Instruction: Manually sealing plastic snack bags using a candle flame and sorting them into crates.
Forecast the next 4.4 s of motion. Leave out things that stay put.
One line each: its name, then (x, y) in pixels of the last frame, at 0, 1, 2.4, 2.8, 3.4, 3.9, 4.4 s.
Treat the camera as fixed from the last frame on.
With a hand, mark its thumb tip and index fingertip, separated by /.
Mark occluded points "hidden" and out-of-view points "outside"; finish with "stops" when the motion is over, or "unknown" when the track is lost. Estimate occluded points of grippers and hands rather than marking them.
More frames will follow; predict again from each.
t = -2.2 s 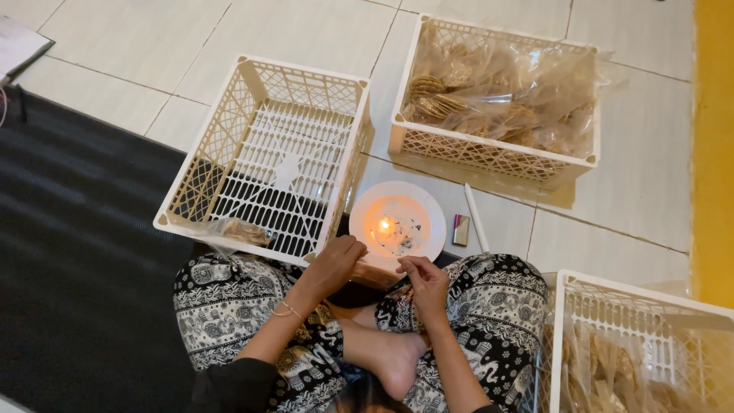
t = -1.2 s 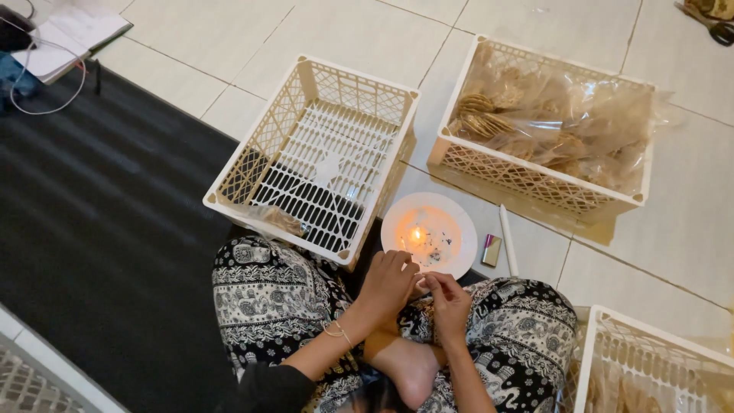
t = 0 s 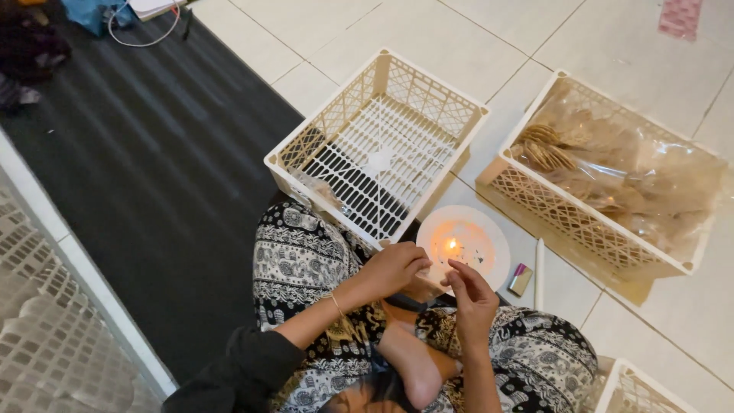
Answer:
clear plastic bag of round crackers: (427, 286) (430, 287) (444, 290) stops
left hand: (427, 262)/(421, 268) (437, 271)/(433, 278) (447, 282)/(443, 281) (446, 277)/(445, 278) (447, 275)/(443, 280) (454, 277)/(449, 275) (455, 276)/(448, 277)
right hand: (450, 277)/(452, 262) (452, 282)/(456, 268) (457, 283)/(454, 279) (472, 280)/(472, 270) (471, 281)/(464, 278) (473, 278)/(467, 274) (460, 279)/(458, 272)

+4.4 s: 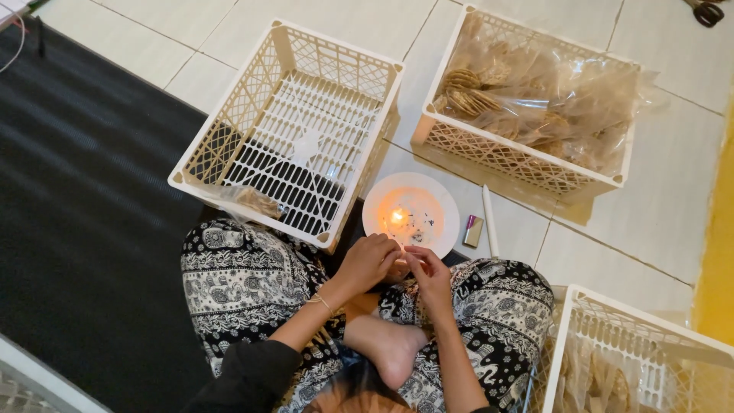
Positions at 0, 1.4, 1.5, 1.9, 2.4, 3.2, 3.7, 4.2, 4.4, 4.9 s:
left hand: (400, 254)/(395, 256) (383, 244)/(380, 248) (382, 243)/(380, 248) (383, 241)/(382, 239) (383, 235)/(382, 236) (383, 237)/(390, 232) (418, 253)/(413, 246) (405, 243)/(398, 242) (399, 240)/(392, 242) (392, 234)/(388, 238)
right hand: (406, 256)/(404, 248) (416, 249)/(408, 247) (416, 249)/(408, 247) (422, 248)/(415, 244) (423, 246)/(417, 243) (424, 246)/(419, 243) (424, 249)/(418, 247) (425, 248)/(419, 247) (427, 247)/(421, 245) (431, 248)/(426, 245)

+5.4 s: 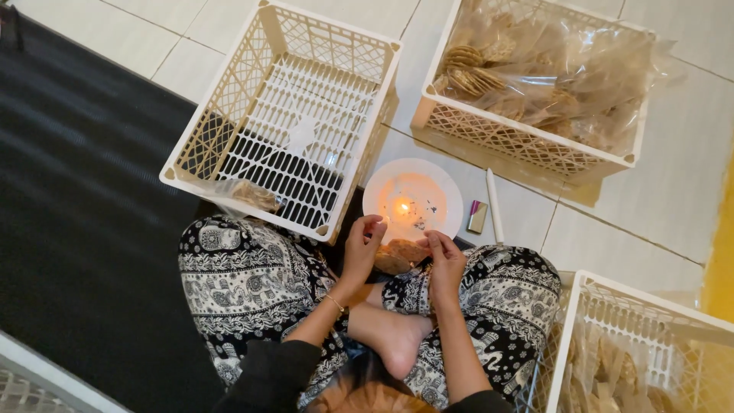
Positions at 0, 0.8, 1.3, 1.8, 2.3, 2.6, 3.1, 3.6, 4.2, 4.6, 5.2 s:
clear plastic bag of round crackers: (399, 254) (396, 251) (387, 243) (381, 231) stops
left hand: (388, 224)/(383, 220) (375, 221)/(378, 229) (363, 210)/(366, 217) (353, 203)/(357, 212) (355, 200)/(357, 208) (356, 201)/(357, 209) (359, 199)/(360, 208) (359, 200)/(360, 207) (361, 197)/(363, 205) stops
right hand: (431, 234)/(426, 230) (426, 232)/(422, 230) (411, 224)/(410, 223) (399, 206)/(397, 208) (397, 204)/(399, 207) (399, 205)/(401, 208) (401, 205)/(401, 208) (404, 208)/(402, 209) (407, 209)/(403, 208) stops

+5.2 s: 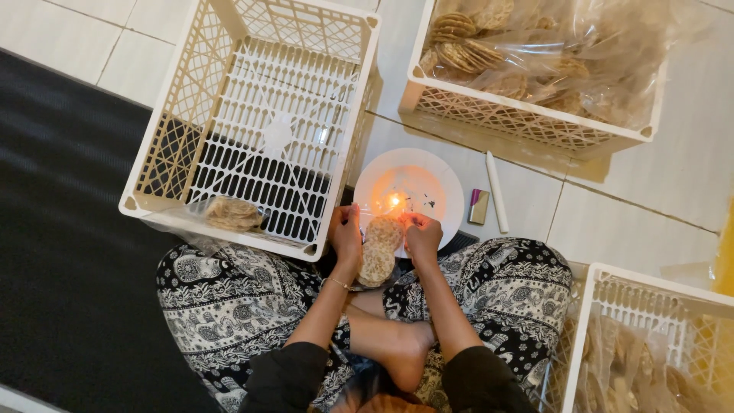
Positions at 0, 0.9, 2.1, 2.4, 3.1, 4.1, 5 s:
clear plastic bag of round crackers: (380, 247) (380, 247) (383, 265) (385, 271) (390, 276) (391, 274) (390, 249)
left hand: (352, 205)/(354, 213) (350, 205)/(352, 213) (356, 224)/(359, 228) (361, 232)/(364, 237) (377, 244)/(380, 249) (357, 225)/(360, 230) (350, 212)/(355, 219)
right hand: (407, 218)/(401, 219) (405, 214)/(401, 220) (416, 244)/(420, 236) (419, 250)/(421, 246) (409, 261)/(417, 248) (422, 234)/(413, 242) (399, 210)/(398, 216)

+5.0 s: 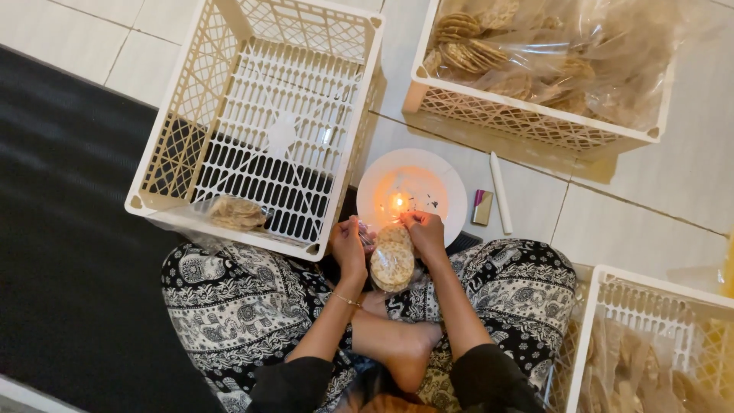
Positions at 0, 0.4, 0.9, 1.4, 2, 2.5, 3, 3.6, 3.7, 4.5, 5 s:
clear plastic bag of round crackers: (391, 255) (392, 253) (391, 252) (391, 253) (395, 253) (396, 250) (401, 250) (390, 252) (387, 253) (402, 271) (406, 271)
left hand: (351, 217)/(356, 224) (350, 217)/(354, 225) (350, 217)/(353, 224) (349, 216)/(352, 225) (363, 209)/(367, 215) (366, 205)/(369, 211) (374, 205)/(377, 213) (367, 207)/(370, 213) (365, 208)/(367, 214) (404, 245)/(401, 249) (409, 251)/(404, 254)
right hand: (399, 216)/(399, 222) (400, 213)/(398, 219) (401, 212)/(399, 219) (402, 213)/(399, 219) (415, 213)/(411, 219) (414, 212)/(412, 218) (419, 214)/(416, 220) (421, 225)/(414, 228) (419, 230)/(412, 234) (415, 255)/(428, 228) (419, 253)/(424, 236)

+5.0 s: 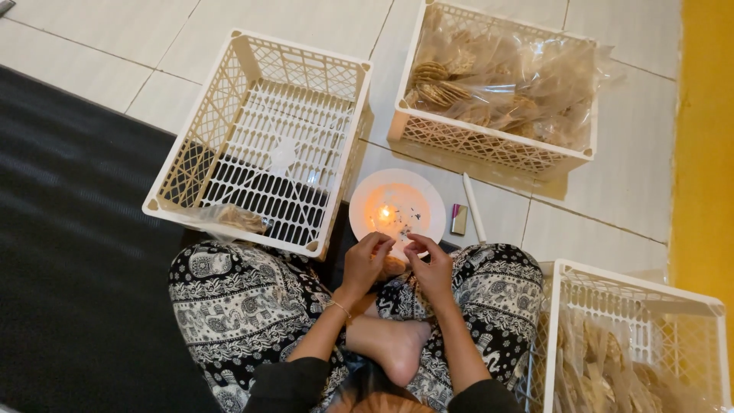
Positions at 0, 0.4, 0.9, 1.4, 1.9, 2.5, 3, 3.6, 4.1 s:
clear plastic bag of round crackers: (393, 263) (394, 263) (390, 258) (381, 255) (379, 254) (380, 246) (381, 243) (383, 246) (385, 248)
left hand: (395, 242)/(391, 246) (396, 242)/(391, 244) (387, 233)/(386, 237) (369, 214)/(371, 221) (366, 213)/(369, 220) (365, 205)/(369, 217) (365, 205)/(369, 215) (371, 206)/(374, 216) (374, 208)/(376, 218)
right hand: (403, 250)/(407, 234) (400, 249)/(402, 248) (400, 241)/(406, 229) (410, 228)/(402, 236) (405, 223)/(401, 230) (402, 217)/(398, 226) (403, 216)/(398, 220) (407, 217)/(404, 223) (410, 221)/(407, 228)

